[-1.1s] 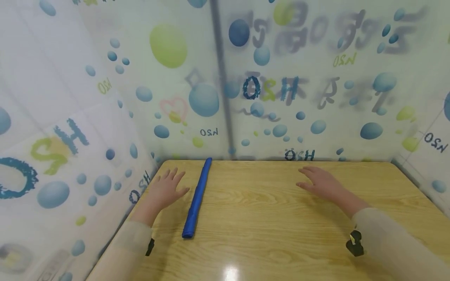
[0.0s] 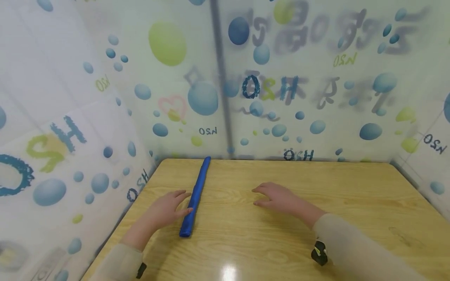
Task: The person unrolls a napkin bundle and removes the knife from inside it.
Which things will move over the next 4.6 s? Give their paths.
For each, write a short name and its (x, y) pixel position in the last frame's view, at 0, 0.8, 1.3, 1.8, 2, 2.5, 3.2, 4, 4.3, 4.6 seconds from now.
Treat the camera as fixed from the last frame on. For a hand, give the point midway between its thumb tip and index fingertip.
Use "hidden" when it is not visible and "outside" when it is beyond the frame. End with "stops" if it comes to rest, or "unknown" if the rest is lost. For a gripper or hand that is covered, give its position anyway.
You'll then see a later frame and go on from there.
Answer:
left hand: (187, 202) (182, 216) (180, 221) (182, 222) (183, 222) (185, 223) (185, 224) stops
right hand: (249, 198) (220, 211) (205, 219) (194, 223) (192, 224) (187, 224) (189, 223) (196, 223) stops

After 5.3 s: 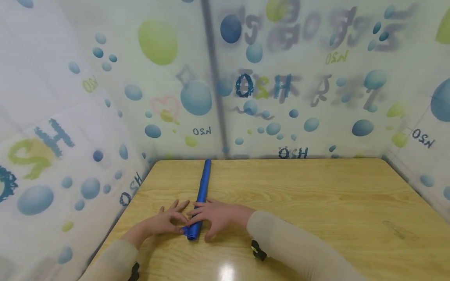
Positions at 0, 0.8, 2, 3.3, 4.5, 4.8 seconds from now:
blue cloth napkin: (201, 197) (207, 197) (211, 199) (215, 202) (216, 214) (217, 215)
right hand: (191, 232) (195, 231) (201, 232) (208, 234) (217, 231) (216, 232)

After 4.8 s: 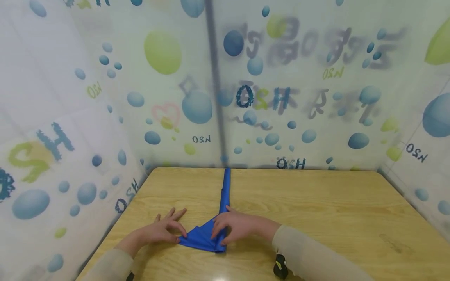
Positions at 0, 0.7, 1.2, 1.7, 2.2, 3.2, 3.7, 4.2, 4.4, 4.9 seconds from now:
blue cloth napkin: (214, 224) (217, 224) (218, 224) (221, 225) (222, 225) (224, 224) (225, 224) (228, 224) stops
right hand: (213, 242) (219, 245) (223, 245) (230, 246) (233, 248) (233, 251) (238, 250) (244, 249) stops

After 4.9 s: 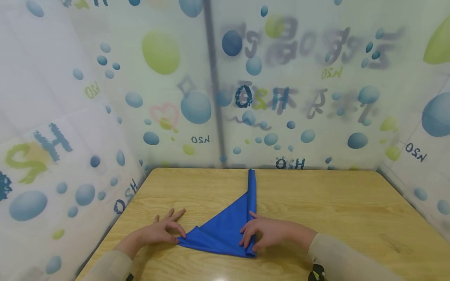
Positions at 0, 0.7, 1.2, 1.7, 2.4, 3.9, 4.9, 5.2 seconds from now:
blue cloth napkin: (230, 224) (230, 224) (232, 224) (234, 222) (236, 222) (243, 222) (248, 221) (249, 221)
right hand: (245, 250) (248, 251) (252, 252) (258, 253) (261, 256) (270, 252) (280, 254) (285, 255)

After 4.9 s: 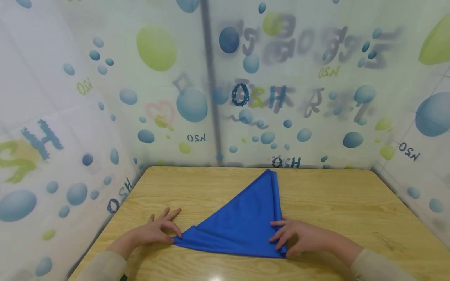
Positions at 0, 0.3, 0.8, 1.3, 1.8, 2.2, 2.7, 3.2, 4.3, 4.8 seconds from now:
blue cloth napkin: (244, 220) (245, 220) (246, 220) (247, 220) (248, 220) (248, 219) (250, 220) (252, 220) stops
right hand: (276, 253) (281, 254) (279, 252) (284, 253) (288, 253) (291, 252) (295, 251) (297, 252) (308, 256) (307, 254)

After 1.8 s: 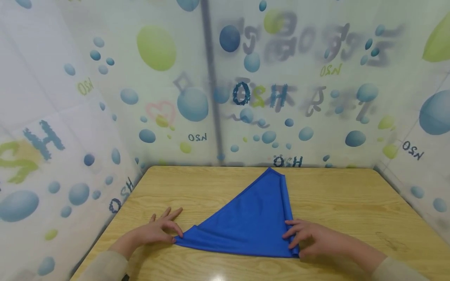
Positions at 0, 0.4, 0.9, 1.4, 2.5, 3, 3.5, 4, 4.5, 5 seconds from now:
blue cloth napkin: (250, 219) (250, 219) (251, 219) (253, 220) (255, 219) (257, 219) stops
right hand: (290, 253) (293, 252) (297, 251) (299, 252) (310, 256) (308, 254) (312, 254) (319, 253) (322, 252) (327, 253)

